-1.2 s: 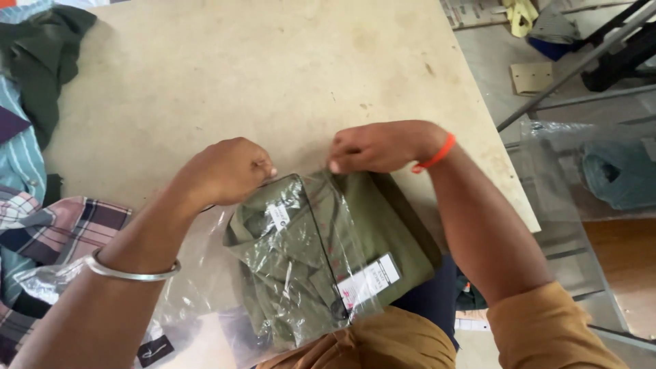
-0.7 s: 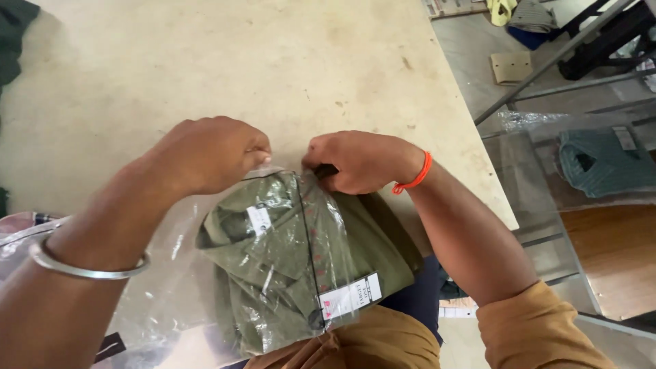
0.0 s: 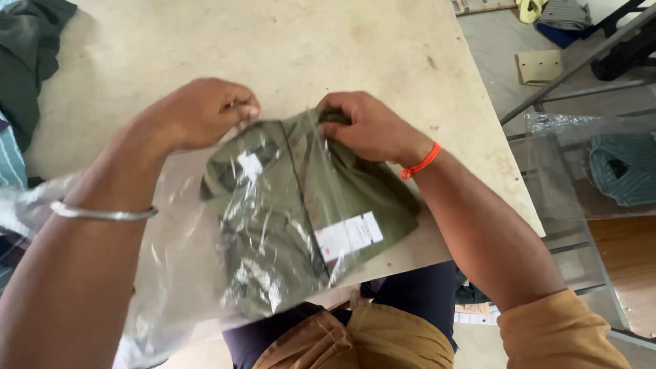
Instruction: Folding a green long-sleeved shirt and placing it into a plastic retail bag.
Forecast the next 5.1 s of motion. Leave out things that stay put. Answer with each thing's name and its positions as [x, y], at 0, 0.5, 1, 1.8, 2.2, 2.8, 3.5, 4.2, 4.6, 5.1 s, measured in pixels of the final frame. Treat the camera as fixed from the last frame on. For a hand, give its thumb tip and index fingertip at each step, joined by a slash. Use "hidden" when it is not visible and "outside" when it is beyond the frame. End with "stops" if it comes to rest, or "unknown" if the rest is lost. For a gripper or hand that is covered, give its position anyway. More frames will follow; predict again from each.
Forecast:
folded olive green shirt: [305, 207] [324, 183] [323, 182] [314, 193] [314, 198] [306, 196] [287, 202] [297, 198] [293, 202] [276, 184]
clear plastic retail bag: [215, 231] [199, 207] [213, 204] [206, 199] [208, 199] [205, 200] [185, 226] [191, 195] [188, 187] [202, 142]
left hand: [257, 111]/[250, 122] [321, 242]/[308, 215] [328, 270]/[326, 253] [311, 286]/[320, 278] [322, 297]/[319, 284] [332, 293]/[338, 288] [339, 312]/[311, 276] [274, 102]/[285, 104] [299, 109]/[302, 113] [299, 227]/[266, 175]
right hand: [321, 131]/[316, 126] [345, 116]/[343, 86] [393, 255]/[381, 222] [357, 266]/[355, 252] [358, 285]/[347, 259] [341, 281]/[309, 242] [352, 278]/[312, 250] [267, 200]/[256, 146] [264, 207]/[251, 165] [352, 207]/[338, 186]

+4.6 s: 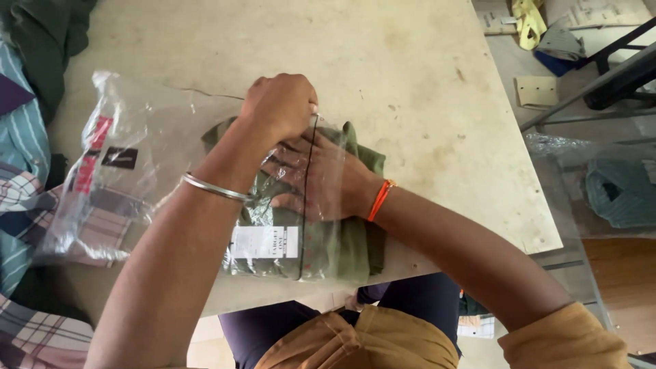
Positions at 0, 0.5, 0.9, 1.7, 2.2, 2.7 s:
folded olive green shirt: [302, 200] [287, 180] [285, 179] [295, 183] [308, 180] [324, 187]
clear plastic retail bag: [195, 179] [221, 133] [217, 148] [258, 137] [287, 119] [300, 121]
left hand: [311, 109]/[314, 113] [316, 222]/[288, 168] [280, 273]/[234, 241] [256, 250]/[226, 234] [233, 232]/[217, 203] [252, 222]/[231, 193]
right hand: [273, 203]/[262, 160] [361, 207]/[348, 186] [349, 157]/[342, 122] [348, 149]/[357, 140] [355, 151]/[354, 130] [369, 142]/[364, 117]

